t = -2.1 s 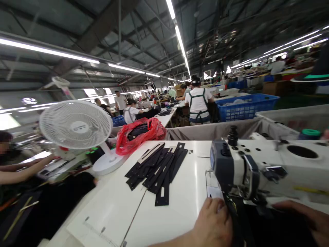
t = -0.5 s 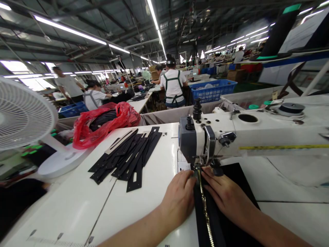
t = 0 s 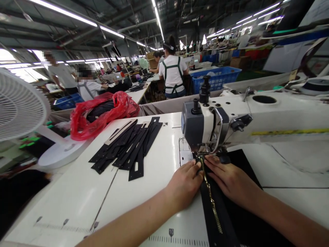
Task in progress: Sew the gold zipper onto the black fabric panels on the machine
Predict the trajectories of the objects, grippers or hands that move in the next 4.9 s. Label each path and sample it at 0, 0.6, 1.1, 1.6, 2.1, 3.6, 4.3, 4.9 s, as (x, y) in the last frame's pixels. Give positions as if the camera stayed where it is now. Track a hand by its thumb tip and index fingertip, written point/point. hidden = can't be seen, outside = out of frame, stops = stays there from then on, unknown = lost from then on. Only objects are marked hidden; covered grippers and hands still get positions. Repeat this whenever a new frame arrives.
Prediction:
black fabric panel with gold zipper and slotted trim: (229, 199) (229, 195) (228, 193) (233, 197) (230, 192) (231, 189) (232, 189) (227, 186)
left hand: (202, 179)/(205, 173) (203, 174)/(205, 170) (198, 177)/(204, 167) (202, 196)/(208, 186) (199, 185)/(204, 175) (201, 213)/(208, 202) (203, 204)/(207, 202) (207, 197)/(207, 180)
right hand: (213, 172)/(203, 161) (211, 169)/(202, 160) (206, 189)/(210, 182) (219, 208)/(210, 189) (210, 186)/(203, 168) (222, 217)/(206, 208) (219, 212)/(208, 210) (215, 196)/(206, 179)

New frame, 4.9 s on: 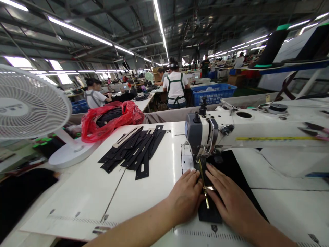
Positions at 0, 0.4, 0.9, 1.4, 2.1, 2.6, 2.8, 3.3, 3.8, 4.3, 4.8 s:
black fabric panel with gold zipper and slotted trim: (222, 185) (223, 184) (220, 176) (217, 171) (217, 170) (217, 169) (219, 171) (220, 169) (220, 168) (217, 164) (215, 162)
left hand: (206, 196)/(205, 181) (203, 191)/(204, 179) (199, 179)/(202, 174) (197, 171)/(200, 172) (200, 175)/(205, 172) (197, 174)/(204, 171) (196, 186)/(203, 180) (201, 182)/(205, 180) (201, 173)/(204, 175) (198, 173)/(201, 174) (196, 169)/(199, 172)
right hand: (212, 193)/(204, 179) (210, 188)/(203, 172) (208, 174)/(201, 164) (206, 164)/(201, 164) (206, 161)/(208, 164) unknown

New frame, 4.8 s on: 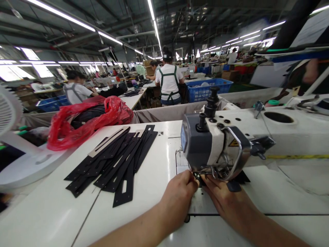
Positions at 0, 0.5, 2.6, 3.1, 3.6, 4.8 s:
black fabric panel with gold zipper and slotted trim: (221, 177) (220, 175) (249, 208) (250, 210) (243, 212) (240, 202)
left hand: (196, 186)/(199, 188) (194, 187)/(199, 187) outside/(249, 234) outside/(253, 231) (197, 194)/(200, 188) (197, 188)/(199, 189)

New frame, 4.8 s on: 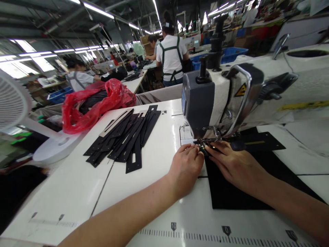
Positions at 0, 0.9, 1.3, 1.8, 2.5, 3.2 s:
black fabric panel with gold zipper and slotted trim: (244, 165) (248, 161) (247, 160) (246, 159) (274, 190) outside
left hand: (200, 156)/(203, 157) (201, 155)/(204, 154) (200, 155)/(204, 153) (200, 158)/(205, 153) (197, 164)/(200, 160) (219, 225)/(199, 190)
right hand: (214, 155)/(205, 149) (214, 151)/(205, 148) (215, 150)/(206, 148) (214, 151)/(205, 148) (223, 185)/(226, 159) outside

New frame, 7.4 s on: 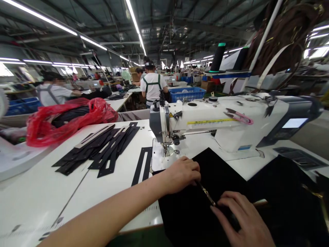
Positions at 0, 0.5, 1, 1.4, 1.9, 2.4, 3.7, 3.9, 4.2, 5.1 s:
black fabric panel with gold zipper: (206, 196) (215, 202) (201, 201) (199, 201) (196, 183) (194, 179) (185, 172) (186, 168) (188, 170) (188, 171)
black slotted trim strip: (142, 170) (142, 170) (142, 170) (142, 170) (142, 170) (142, 170) (170, 176) (169, 174) (166, 175) (171, 177)
left hand: (199, 182)/(200, 180) (200, 173)/(199, 170) (166, 186)/(173, 174) (183, 202)/(184, 172) (179, 212)/(176, 161) (181, 211)/(177, 158) (165, 164)/(169, 161) (165, 165)/(169, 163) (163, 167)/(167, 164) (166, 164)/(169, 163)
right hand: (216, 208)/(219, 204) (249, 205)/(249, 197) (195, 206)/(193, 188) (194, 168)/(199, 165) (197, 154)/(207, 158) (182, 170)/(179, 155) (178, 168)/(168, 157) (180, 169)/(167, 158) (180, 174)/(166, 158) (179, 170)/(169, 159)

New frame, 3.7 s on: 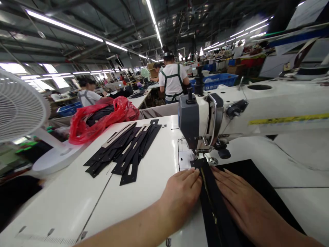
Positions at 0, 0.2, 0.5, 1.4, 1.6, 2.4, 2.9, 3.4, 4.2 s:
black fabric panel with gold zipper: (239, 204) (240, 197) (241, 198) (243, 202) (241, 204) (236, 188) (231, 181) stops
black slotted trim strip: (210, 202) (207, 199) (201, 196) (210, 203) (209, 203) (208, 189) (206, 184) stops
left hand: (201, 183)/(206, 178) (202, 186)/(205, 181) (199, 187)/(202, 181) (202, 182)/(206, 180) (202, 185)/(206, 179) (200, 175)/(205, 170) (201, 172)/(204, 168) stops
right hand: (223, 192)/(206, 173) (224, 193)/(203, 174) (224, 199)/(202, 174) (223, 194)/(205, 175) (222, 194)/(205, 175) (219, 183)/(203, 165) (220, 181)/(205, 162) stops

